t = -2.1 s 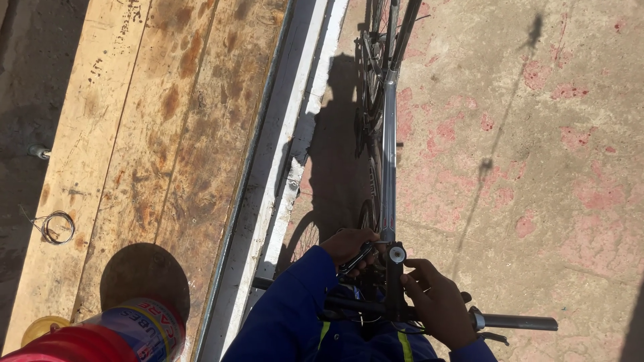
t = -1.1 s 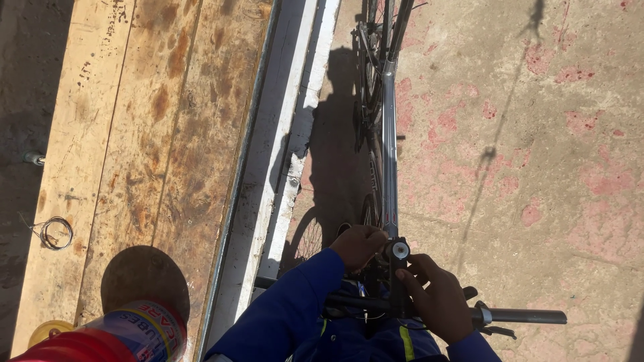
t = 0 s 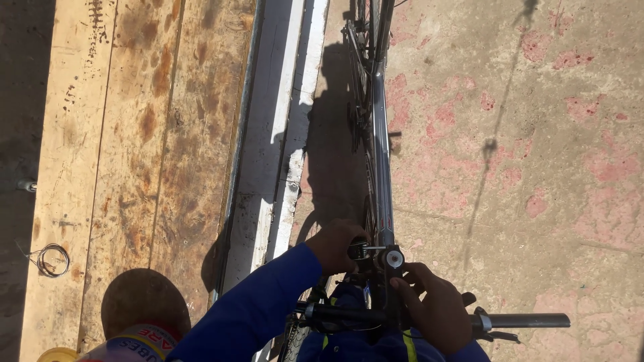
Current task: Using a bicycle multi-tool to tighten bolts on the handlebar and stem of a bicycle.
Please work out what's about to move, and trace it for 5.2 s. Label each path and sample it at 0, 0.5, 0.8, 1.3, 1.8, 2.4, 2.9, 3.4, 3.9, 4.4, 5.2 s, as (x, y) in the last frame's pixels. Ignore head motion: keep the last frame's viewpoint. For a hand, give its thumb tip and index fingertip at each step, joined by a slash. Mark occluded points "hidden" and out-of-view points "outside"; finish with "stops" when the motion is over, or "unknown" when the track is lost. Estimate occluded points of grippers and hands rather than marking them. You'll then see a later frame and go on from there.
folding bicycle multi-tool: (360, 250) (373, 246) (362, 243) (366, 247) (371, 244) (366, 248) (364, 249) (367, 252) (361, 249) (352, 253) (367, 249)
left hand: (354, 270)/(367, 240) (365, 248)/(365, 240) (366, 255)/(370, 236) (371, 251)/(377, 244) (376, 249)/(382, 239) (374, 252)/(378, 240) (377, 261)/(379, 255) (351, 249)/(358, 232) (360, 266)/(346, 247) (362, 238)/(363, 247) (380, 249)/(369, 237)
right hand: (394, 279)/(396, 271) (396, 277)/(400, 267) (388, 303)/(403, 268) (483, 270)/(488, 284) (482, 273)/(490, 283) (481, 271)/(490, 278) (478, 273)/(480, 295) (473, 271)/(474, 290) (472, 271)/(472, 288) (472, 269)/(472, 288) (480, 272)/(481, 289)

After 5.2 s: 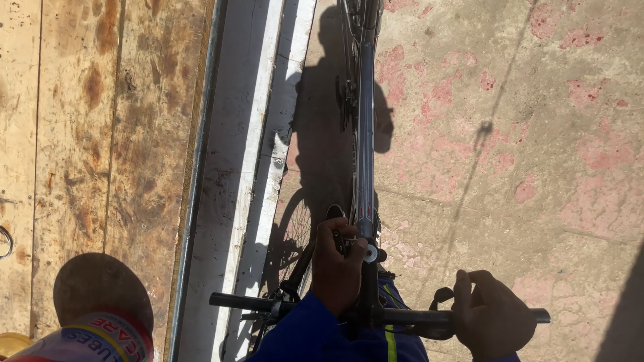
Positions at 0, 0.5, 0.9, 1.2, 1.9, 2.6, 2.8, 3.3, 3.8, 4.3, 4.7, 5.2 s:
folding bicycle multi-tool: (345, 242) (339, 264) (343, 260) (338, 243) (325, 241) (345, 268) (346, 241) (351, 241) (356, 245) (353, 244) (358, 241) (360, 242)
left hand: (360, 243)/(349, 229) (357, 228)/(355, 242) (356, 228)/(357, 235) (357, 238)/(353, 236) (341, 237)/(337, 237) (358, 240)/(363, 247) (358, 240)/(362, 243) (364, 242)/(364, 245) (359, 249)/(362, 246) (356, 250)/(359, 256) (356, 244)/(360, 248) (359, 246)/(363, 253)

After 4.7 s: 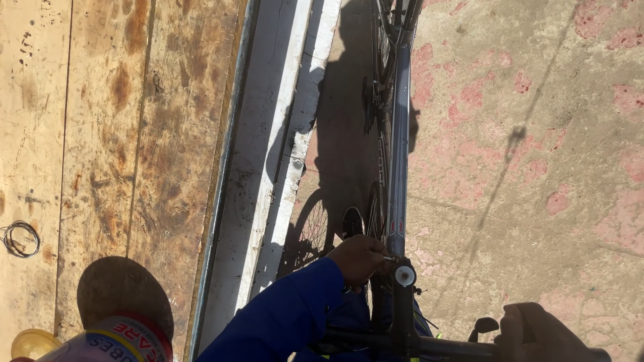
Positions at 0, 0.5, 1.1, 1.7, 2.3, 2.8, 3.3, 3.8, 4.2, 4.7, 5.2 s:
folding bicycle multi-tool: (384, 258) (386, 259) (402, 264) (371, 261) (377, 258) (384, 259) (367, 252) (367, 254) (369, 248) (371, 244) (386, 258)
silver and black bicycle: (396, 211) (399, 212) (410, 209) (401, 213) stops
left hand: (383, 262)/(387, 266) (385, 263)/(389, 270) (401, 279)/(400, 254) (369, 289)/(389, 252) (379, 275)/(374, 245) (366, 262)/(381, 247) (364, 257)/(356, 261) (376, 258)/(367, 252) (367, 267)/(373, 246) (368, 266)/(374, 244) (371, 268)/(379, 258)
right hand: (516, 310)/(501, 334) (525, 308)/(504, 327) (519, 328)/(520, 322) (523, 315)/(504, 335) (524, 316)/(507, 339) (522, 313)/(501, 334) (519, 312)/(503, 344) (518, 310)/(500, 330) (522, 307)/(509, 332) (514, 310)/(499, 326) (518, 319)/(509, 335)

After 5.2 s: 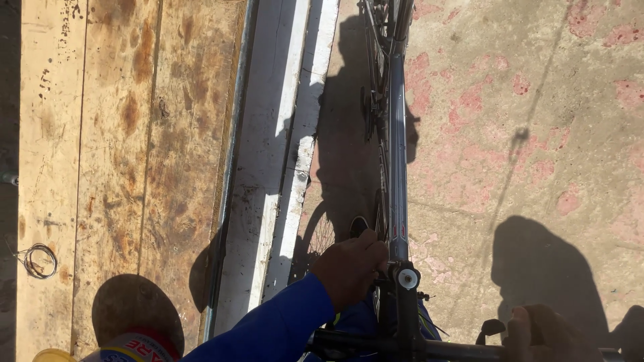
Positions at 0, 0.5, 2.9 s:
folding bicycle multi-tool: (387, 263) (364, 255) outside
silver and black bicycle: (399, 215) (394, 215) (419, 240)
left hand: (373, 275)/(380, 264) (389, 254)/(383, 260) outside
right hand: (520, 319)/(513, 336) (518, 313)/(507, 345) (550, 348)/(555, 343)

